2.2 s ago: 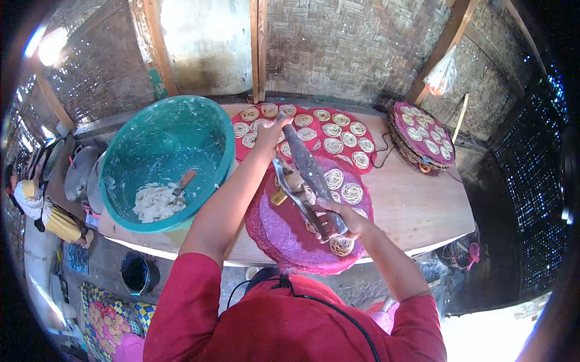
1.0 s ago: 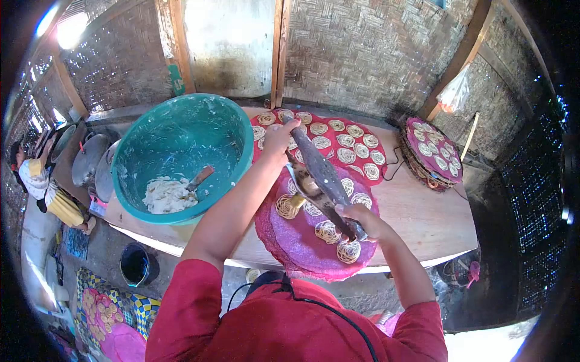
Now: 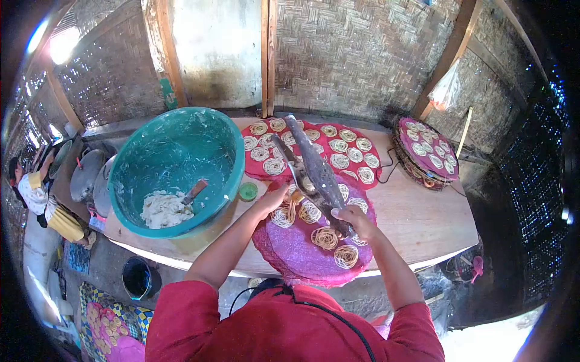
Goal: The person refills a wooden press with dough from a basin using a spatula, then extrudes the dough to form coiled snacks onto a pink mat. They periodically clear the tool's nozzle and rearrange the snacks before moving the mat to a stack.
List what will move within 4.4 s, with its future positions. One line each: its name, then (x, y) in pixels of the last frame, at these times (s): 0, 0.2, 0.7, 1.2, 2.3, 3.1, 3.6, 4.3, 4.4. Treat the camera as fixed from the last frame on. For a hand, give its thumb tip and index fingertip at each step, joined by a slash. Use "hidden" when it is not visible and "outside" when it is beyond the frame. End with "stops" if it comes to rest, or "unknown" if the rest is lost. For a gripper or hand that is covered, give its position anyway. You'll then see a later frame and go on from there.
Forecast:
wooden dough press with brass nozzle: (314, 179) (319, 176) (327, 185) (329, 211) (311, 206) (335, 209) (332, 205) (339, 217) (345, 222)
left hand: (288, 182)/(293, 193) (285, 191)/(286, 187) (273, 159)/(286, 154) (284, 136)/(316, 142) (260, 140)/(282, 144) (306, 206)/(304, 212) (300, 211)/(304, 215) (272, 135)/(305, 132) (280, 136)/(320, 145)
right hand: (335, 210)/(334, 221) (339, 210)/(338, 220) (356, 224)/(345, 227) (372, 228)/(338, 250) (341, 226)/(332, 245) (359, 239)/(351, 251) (354, 235)/(350, 248) (382, 252)/(362, 261) (385, 248)/(359, 265)

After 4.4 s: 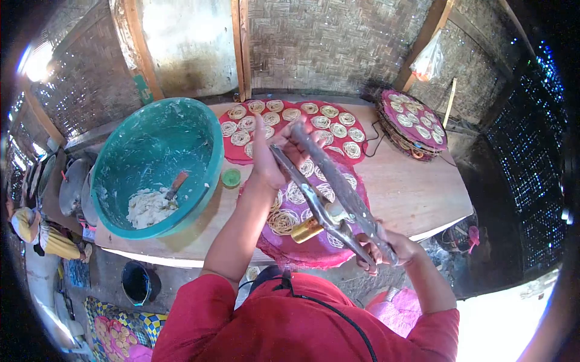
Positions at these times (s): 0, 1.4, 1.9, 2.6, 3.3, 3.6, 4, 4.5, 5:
wooden dough press with brass nozzle: (333, 199) (337, 218) (347, 211) (342, 202) (314, 222) (281, 247) (247, 297) (349, 218) (399, 174)
left hand: (255, 113)/(299, 119) (278, 156)/(298, 165) (321, 201)/(319, 208) (312, 233)/(311, 222) (263, 231)/(260, 228) (244, 250)/(243, 247) (229, 312)/(224, 265) (327, 254)/(327, 237) (383, 214)/(379, 215)
right hand: (380, 223)/(354, 243) (367, 237)/(365, 258) (373, 246)/(375, 254) (362, 243)/(361, 245) (335, 275)/(334, 269) (305, 294)/(304, 273) (279, 324)/(285, 298) (354, 259)/(372, 238) (403, 196)/(416, 186)

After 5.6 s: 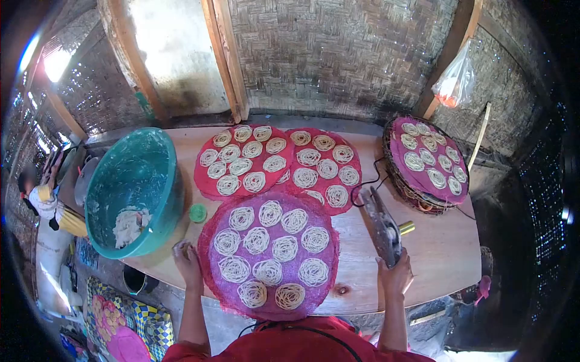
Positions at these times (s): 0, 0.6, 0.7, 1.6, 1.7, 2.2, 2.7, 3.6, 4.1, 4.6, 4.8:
wooden dough press with brass nozzle: (382, 228) (393, 239) stops
pink mesh mat with dough coils: (269, 253) (269, 253) (269, 253) (271, 253) (272, 252) (273, 253) (275, 253) (274, 252) (280, 258) (414, 267) (453, 271)
left hand: (191, 245)/(188, 239) (193, 243)/(190, 237) (199, 236)/(192, 223) (204, 245)/(206, 236) (198, 242)/(201, 235) (203, 248)/(206, 243) (209, 253)/(214, 245) (211, 248)/(211, 246) (215, 234)/(217, 234) (370, 249)/(373, 244) (423, 256)/(425, 252)
right hand: (381, 259)/(404, 246) (342, 244)/(363, 229) (301, 224)/(322, 204) (323, 216)/(328, 214) (321, 215)/(325, 212) (313, 209)/(323, 213) (325, 213)/(331, 228) (330, 252)/(332, 255) (342, 244)/(343, 247) (474, 261)/(470, 265) (499, 263)/(495, 267)

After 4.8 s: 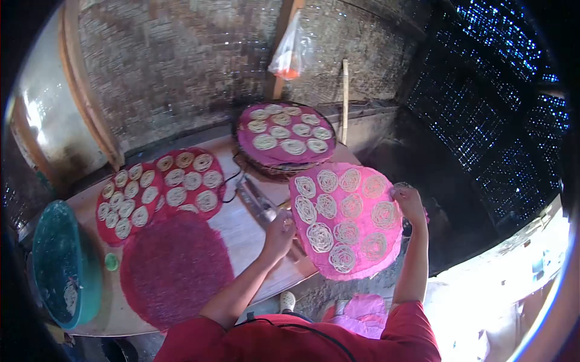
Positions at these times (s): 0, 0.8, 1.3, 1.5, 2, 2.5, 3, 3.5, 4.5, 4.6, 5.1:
pink mesh mat with dough coils: (346, 219) (353, 215) (302, 244) (225, 259) (181, 273) (178, 275) (175, 277) (206, 258) (169, 186) stops
left hand: (294, 220)/(295, 215) (322, 216)/(321, 212) (237, 263)/(237, 255) (161, 281)/(161, 278) (128, 294)/(127, 290) (122, 292)/(120, 291) (115, 286)/(113, 284) (123, 253)/(122, 253) (116, 220)/(114, 221) (117, 244)/(117, 247) (130, 303)/(117, 293)
right hand: (392, 191)/(392, 196) (392, 186)/(392, 189) (352, 210)/(349, 211) (265, 231)/(266, 229) (210, 251)/(212, 248) (206, 256)/(210, 254) (192, 255)/(195, 251) (233, 221)/(236, 217) (207, 174)/(210, 171) (207, 191)/(209, 187) (224, 260)/(230, 251)

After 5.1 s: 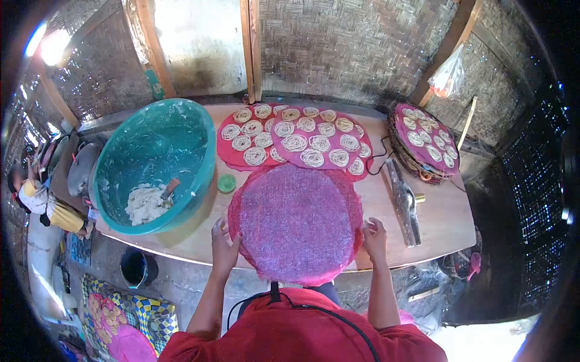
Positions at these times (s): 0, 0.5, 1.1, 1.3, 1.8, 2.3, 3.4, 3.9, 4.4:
wooden dough press with brass nozzle: (404, 201) (404, 201) (403, 196) (403, 198) (304, 234) (293, 248) (292, 249) (306, 231) (299, 225)
stack of empty pink mesh mats: (295, 224) (296, 230) (296, 235) stops
left hand: (238, 232)/(224, 217) (246, 234)/(234, 217) (287, 260)/(292, 234) (290, 259)/(295, 234) (233, 158)/(274, 152) (236, 182)/(245, 196) (226, 180)/(234, 199) (256, 185)/(272, 193) (275, 230)/(280, 236)
right hand: (364, 222)/(369, 217) (350, 243)/(353, 239) (397, 223)/(420, 213) (398, 224)/(418, 216) (348, 274)/(322, 281) (310, 256)/(306, 283) (310, 270)/(313, 293) (326, 260)/(322, 277) (319, 255)/(316, 267)

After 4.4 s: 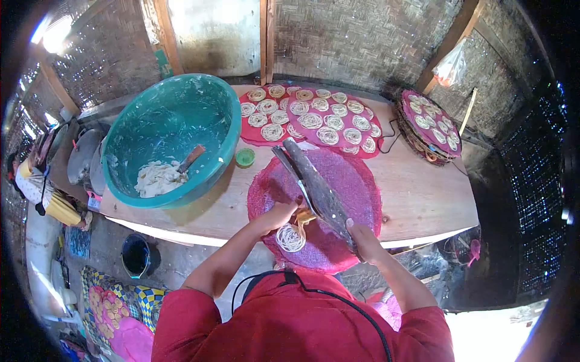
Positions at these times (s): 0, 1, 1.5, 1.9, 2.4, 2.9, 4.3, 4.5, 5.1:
wooden dough press with brass nozzle: (319, 197) (329, 191) (336, 191) (335, 195) (328, 202) (327, 199) (347, 222) (336, 218) (336, 228)
left hand: (297, 201)/(300, 209) (283, 223)/(290, 217) (291, 224)/(297, 220) (289, 212)/(289, 207) (285, 211)/(282, 208) (277, 127)/(296, 142) (301, 154)/(315, 171) (292, 150)/(305, 169) (287, 152)/(297, 172)
right hand: (348, 220)/(342, 235) (354, 219)/(342, 232) (359, 221)/(348, 234) (360, 222)/(344, 239) (356, 225)/(341, 247) (360, 211)/(347, 235) (372, 234)/(371, 261) (364, 234)/(361, 259) (369, 222)/(333, 234)

